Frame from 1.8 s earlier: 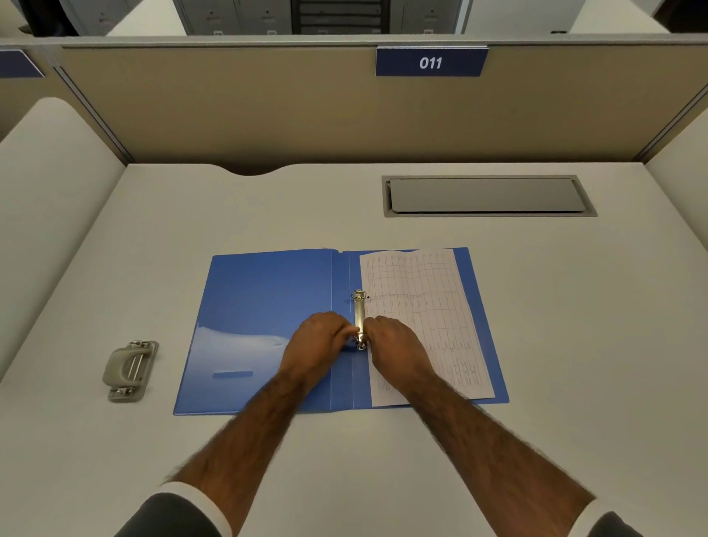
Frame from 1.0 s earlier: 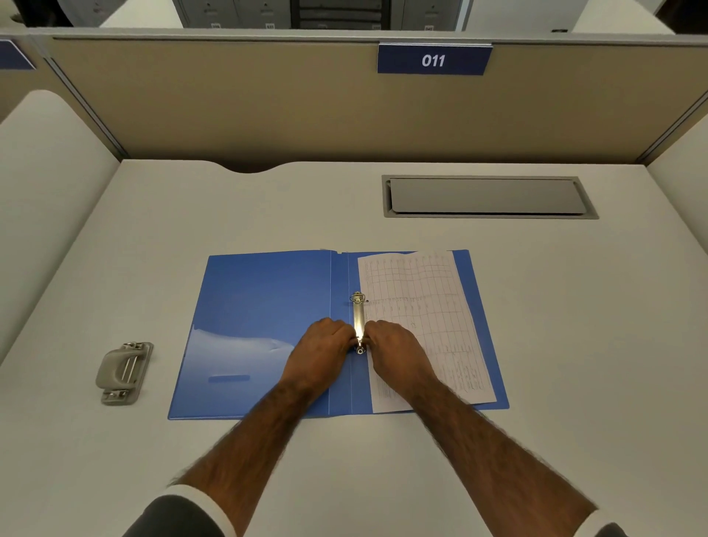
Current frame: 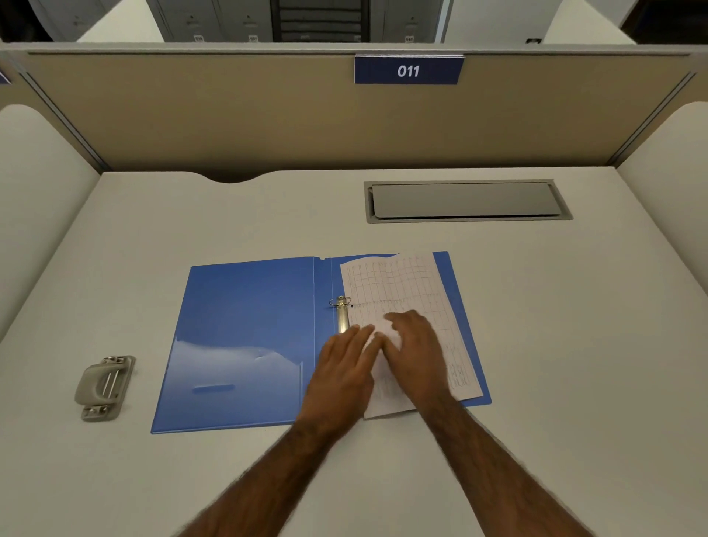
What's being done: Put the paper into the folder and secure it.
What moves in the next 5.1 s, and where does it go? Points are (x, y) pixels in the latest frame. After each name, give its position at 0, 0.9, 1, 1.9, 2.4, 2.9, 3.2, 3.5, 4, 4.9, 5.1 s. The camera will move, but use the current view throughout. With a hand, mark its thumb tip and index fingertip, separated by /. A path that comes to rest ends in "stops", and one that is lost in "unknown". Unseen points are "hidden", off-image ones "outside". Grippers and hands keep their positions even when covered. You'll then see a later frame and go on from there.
hole-punched printed paper sheets: (407, 331) (401, 331) (409, 330) (422, 308) (400, 316) (406, 319) (407, 320) (401, 320) (400, 318) (405, 324) (405, 323)
left hand: (367, 370)/(377, 339) (413, 384)/(413, 349) (411, 383)/(413, 349) (326, 317)/(331, 323) (343, 317)/(338, 329) (346, 338)/(346, 332) (323, 298)/(328, 303) (341, 294)/(334, 298) (340, 303)/(335, 300) (345, 329)/(337, 334) (351, 341)/(343, 340)
right hand: (378, 334)/(386, 317) (434, 304)/(447, 331) (440, 300)/(446, 325) (459, 303)/(452, 298) (437, 309)/(432, 304) (444, 311)/(442, 308) (445, 312)/(444, 308) (439, 311)/(436, 309) (439, 309)/(437, 306) (444, 316)/(442, 313) (444, 315)/(442, 313)

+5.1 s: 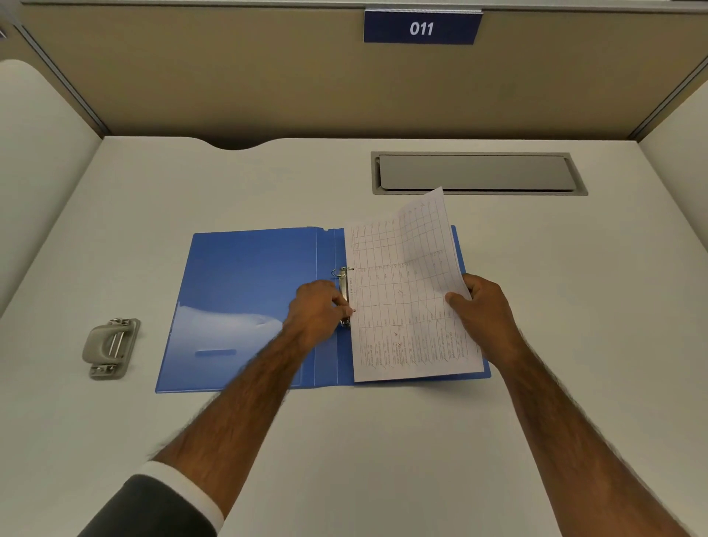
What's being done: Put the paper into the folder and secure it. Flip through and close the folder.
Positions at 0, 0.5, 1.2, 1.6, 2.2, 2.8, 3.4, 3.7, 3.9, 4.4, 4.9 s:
hole-punched printed paper sheets: (408, 295) (407, 302) (404, 303) (404, 303) (404, 303) (404, 303) (404, 303) (404, 303) (404, 303) (401, 303) (392, 301)
left hand: (352, 310)/(345, 309) (360, 319)/(347, 279) (324, 267)/(326, 276) (362, 266)/(327, 266) (355, 264)/(332, 273) (367, 329)/(364, 289) (368, 336)/(360, 292) (370, 338)/(368, 297) (375, 338)/(382, 301) (408, 332)/(409, 324) (422, 292)/(418, 301)
right hand: (448, 287)/(446, 284) (444, 296)/(442, 290) (404, 300)/(426, 316) (330, 313)/(359, 321) (337, 309)/(351, 328) (375, 331)/(400, 298) (399, 337)/(436, 313) (422, 367)/(462, 355) (427, 372)/(463, 357) (445, 322)/(461, 314) (421, 320)/(437, 301)

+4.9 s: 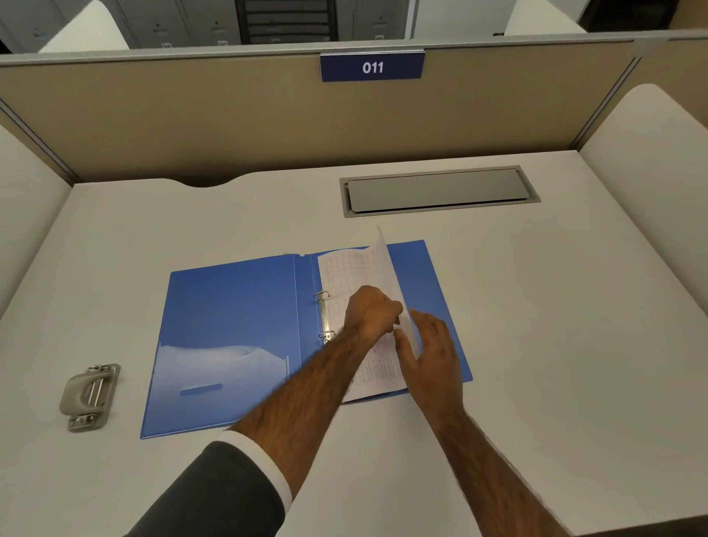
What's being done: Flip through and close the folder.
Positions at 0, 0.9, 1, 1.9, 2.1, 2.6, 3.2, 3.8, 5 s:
hole-punched printed paper sheets: (371, 318) (335, 322) (333, 325) (321, 326) (318, 326) (324, 328) (323, 329) (324, 330) (263, 336)
left hand: (398, 306)/(395, 315) (249, 323)/(242, 328) (230, 335)/(224, 340) (215, 342)/(206, 348) (228, 317)/(217, 320) (251, 297)/(250, 309) (224, 316)/(222, 325) (226, 334)/(211, 323) (199, 327)/(192, 349)
right hand: (399, 333)/(413, 313) (432, 322)/(443, 342) (432, 325)/(442, 342) (419, 311)/(426, 316) (347, 305)/(356, 314) (235, 336)/(245, 332) (401, 355)/(437, 346) (408, 344)/(421, 344) (204, 383)/(234, 368)

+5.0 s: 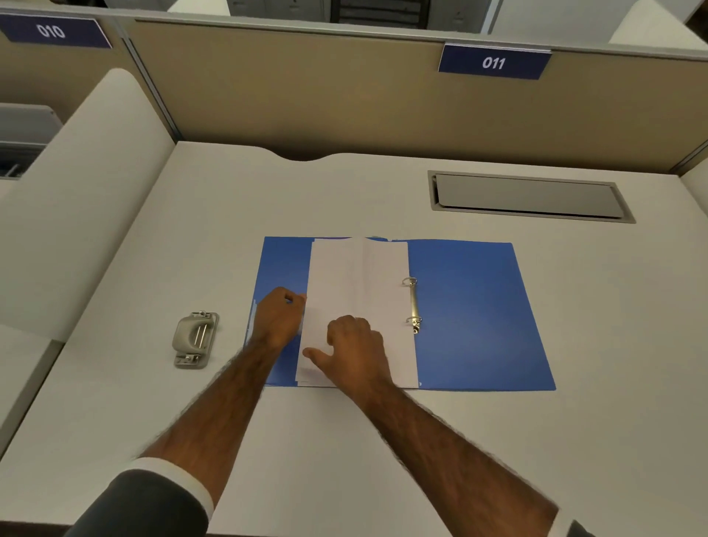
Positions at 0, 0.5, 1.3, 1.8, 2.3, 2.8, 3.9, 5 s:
hole-punched printed paper sheets: (358, 311) (356, 311) (365, 311) (377, 292) (450, 288) (470, 314) (478, 317) (478, 317)
left hand: (298, 293)/(294, 312) (297, 297)/(298, 303) (319, 304)/(318, 335) (375, 291)/(367, 292) (420, 310)/(413, 288) (434, 324)/(426, 293) (450, 343)/(430, 295) (251, 297)/(260, 301)
right hand: (308, 345)/(330, 336) (346, 383)/(330, 339) (370, 401)/(364, 360) (397, 360)/(411, 332) (469, 330)/(469, 331) (496, 343)/(496, 340) (448, 337)/(461, 305) (361, 386)/(349, 349)

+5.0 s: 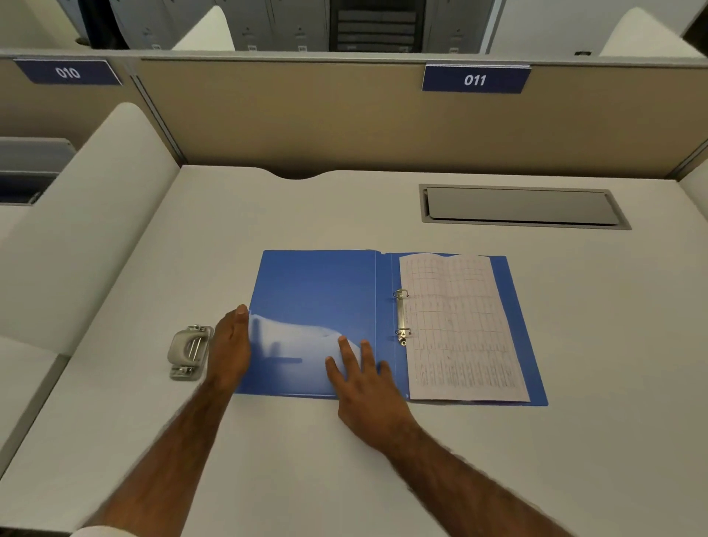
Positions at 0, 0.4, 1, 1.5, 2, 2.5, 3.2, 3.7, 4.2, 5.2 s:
blue ring binder: (387, 326) (386, 325) (417, 309) (466, 313) (469, 325) (462, 330) (433, 299) (360, 234) (353, 226) (352, 222)
left hand: (240, 311)/(250, 314) (228, 297)/(238, 314) (320, 218)/(363, 240) (446, 301)/(428, 283) (459, 338)/(433, 303) (451, 333)/(402, 311) (400, 286)/(379, 281) (312, 223)/(309, 221) (313, 211)/(303, 208) (335, 221)/(313, 201)
right hand: (348, 397)/(336, 360) (347, 405)/(345, 366) (439, 244)/(411, 246) (546, 267)/(533, 256) (529, 353)/(539, 328) (514, 364)/(527, 346) (508, 333)/(512, 318) (423, 252)/(417, 238) (408, 237)/(405, 231) (380, 238)/(393, 227)

